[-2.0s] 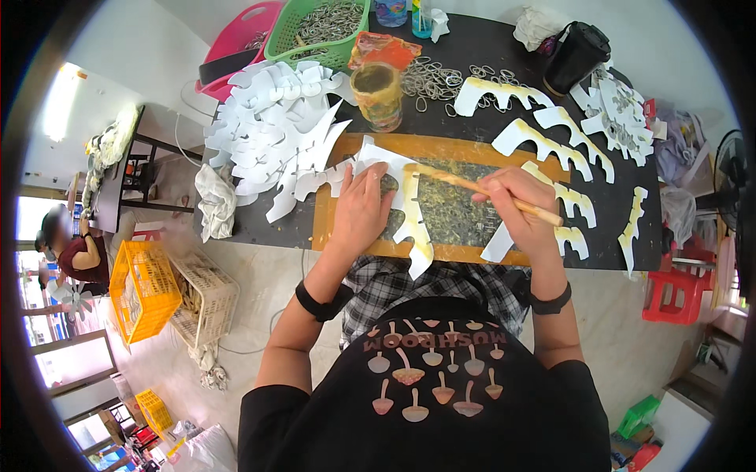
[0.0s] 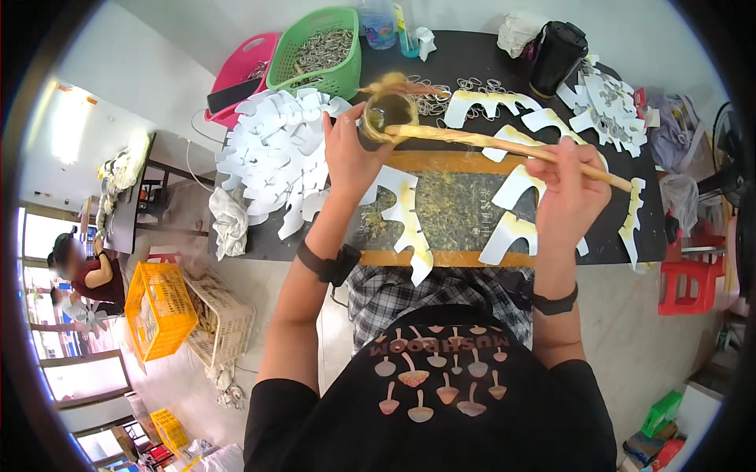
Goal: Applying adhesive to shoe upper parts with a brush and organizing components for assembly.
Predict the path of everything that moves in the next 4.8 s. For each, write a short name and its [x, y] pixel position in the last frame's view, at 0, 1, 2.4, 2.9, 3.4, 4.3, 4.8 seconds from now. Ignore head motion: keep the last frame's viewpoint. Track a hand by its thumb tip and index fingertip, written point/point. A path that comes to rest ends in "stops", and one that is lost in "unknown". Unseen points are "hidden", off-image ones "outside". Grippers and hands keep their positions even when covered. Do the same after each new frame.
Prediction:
long wooden glue brush: [508, 146] [473, 202] [489, 203] [490, 190] [431, 64] [428, 107] [470, 115]
glue cup with orange flap: [387, 116] [372, 117] [372, 117] [372, 117] [372, 117] [372, 105] [373, 116]
left hand: [390, 140]/[367, 107] [378, 185]/[372, 165] [388, 202]/[385, 186] [387, 201]/[385, 185] [390, 197]/[386, 184] [366, 126]/[342, 101] [366, 129]/[336, 106]
right hand: [559, 146]/[550, 149] [491, 203]/[486, 201] [497, 201]/[494, 209] [499, 181]/[502, 194] [415, 57]/[425, 60] [392, 109]/[404, 105] [434, 119]/[438, 115]

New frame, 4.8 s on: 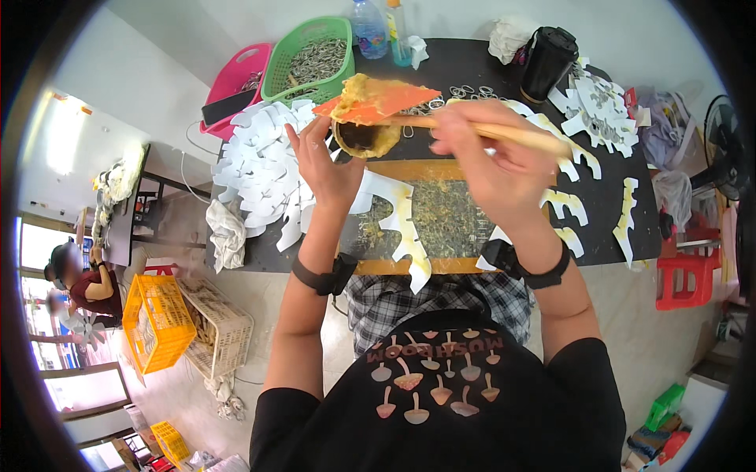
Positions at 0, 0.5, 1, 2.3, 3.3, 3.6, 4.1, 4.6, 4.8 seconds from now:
long wooden glue brush: [467, 127] [523, 163] [498, 187] [480, 188] [487, 178] [481, 176] [489, 177] [507, 177] [500, 175]
left hand: [362, 140]/[332, 118] [377, 147]/[350, 122] [378, 154]/[349, 122] [385, 211]/[384, 196] [385, 212]/[383, 197] [385, 213]/[384, 197] [381, 212]/[382, 196] [369, 193]/[375, 185] [366, 200]/[369, 194]
right hand: [433, 132]/[436, 128] [605, 150]/[588, 152] [543, 178]/[531, 168] [505, 180]/[494, 183] [503, 172]/[493, 177] [506, 162]/[494, 169] [511, 162]/[500, 171] [551, 165]/[535, 166] [538, 166]/[524, 166]

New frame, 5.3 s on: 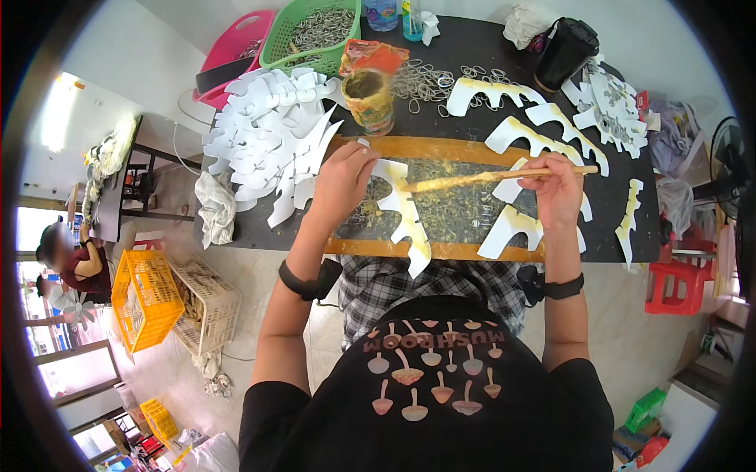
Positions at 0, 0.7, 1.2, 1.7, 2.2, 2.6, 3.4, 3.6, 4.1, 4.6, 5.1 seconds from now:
long wooden glue brush: [502, 176] [499, 183] [497, 169] [509, 191] [510, 198] [505, 199] [504, 192] [503, 207] [514, 243] [509, 257] [513, 270]
left hand: [372, 162]/[375, 158] [380, 159]/[384, 154] [382, 159]/[385, 155] [382, 160]/[385, 156] [385, 216]/[390, 206] [386, 216]/[391, 206] [389, 220]/[392, 205] [404, 247]/[401, 229] [413, 272]/[414, 252] [412, 272]/[410, 252] [409, 267]/[413, 253]
right hand: [553, 160]/[538, 162] [529, 159]/[514, 166] [527, 155]/[512, 162] [539, 171]/[525, 179] [533, 183]/[519, 190] [524, 182]/[510, 189] [530, 182]/[514, 188] [524, 199]/[510, 204] [532, 238]/[521, 242] [547, 254]/[536, 242] [538, 278]/[532, 272]

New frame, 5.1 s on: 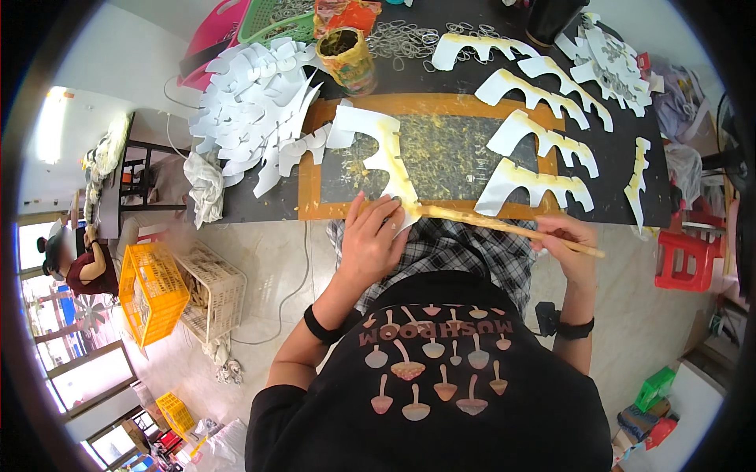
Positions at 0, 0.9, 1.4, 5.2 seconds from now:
long wooden glue brush: [514, 229] [514, 242] [546, 224] hidden
white notched shoe upper piece: [392, 165] [392, 165] [392, 165] [447, 18]
left hand: [402, 230]/[404, 214] [399, 229]/[401, 213] [399, 226]/[397, 205] [503, 23]/outside
right hand: [542, 237]/[536, 231] [546, 245]/[539, 239] [585, 231]/[573, 226] unknown

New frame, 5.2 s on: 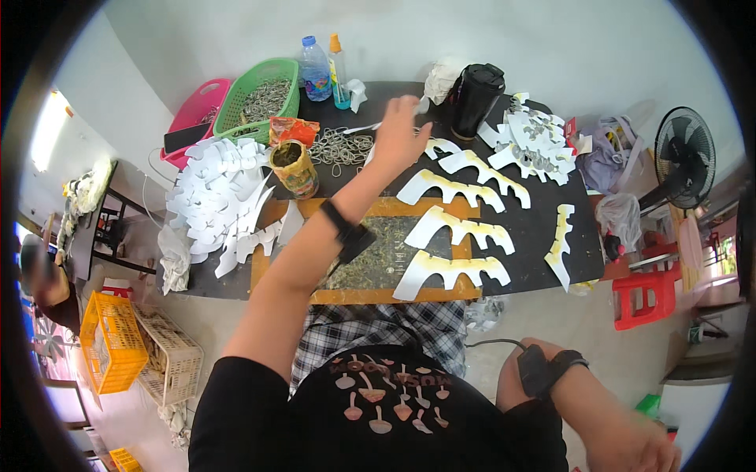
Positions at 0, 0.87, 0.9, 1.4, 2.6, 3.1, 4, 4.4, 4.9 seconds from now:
long wooden glue brush: hidden [606, 223] [606, 223] [598, 228] [545, 261] [529, 247] [549, 249] [553, 278] [516, 369]
white notched shoe upper piece: [380, 125] [349, 114] [354, 109] [400, 76] [382, 124] [374, 119] stops
teal spray bottle with orange top: [339, 73] [339, 73] [339, 73] [339, 73] [339, 73] [339, 73] [337, 61] [455, 103] [500, 358]
left hand: [423, 128]/[413, 106] [363, 63]/[363, 48] [365, 59]/[366, 45] [396, 54]/[392, 51] [379, 106]/[364, 83] [344, 135]/[351, 131] [348, 63]/[322, 55] [431, 93]/[406, 54] [487, 357]/[519, 338]

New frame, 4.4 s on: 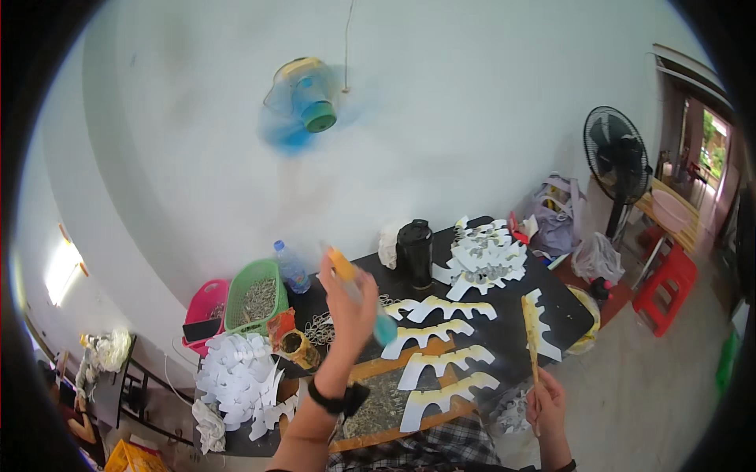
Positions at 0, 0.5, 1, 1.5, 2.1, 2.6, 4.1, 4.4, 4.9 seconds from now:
long wooden glue brush: [534, 360] [543, 444] [549, 455] [547, 460] [542, 456] [545, 456] outside outside outside
teal spray bottle with orange top: [361, 295] [505, 452] [526, 454] [530, 442] [525, 429] [523, 428] [516, 469] [518, 467] [511, 469]
left hand: [364, 278]/[337, 258] [500, 447]/[520, 421] [520, 452]/[542, 439] [521, 444]/[544, 427] [518, 431]/[536, 407] [516, 429]/[535, 406] outside/[555, 471] [527, 466]/[556, 461] outside/[549, 470]
right hand: [539, 386]/[537, 368] [544, 454]/[535, 449] [549, 459]/[543, 455] [549, 464]/[538, 462] [542, 465]/[536, 461] [544, 466]/[539, 461] outside outside outside

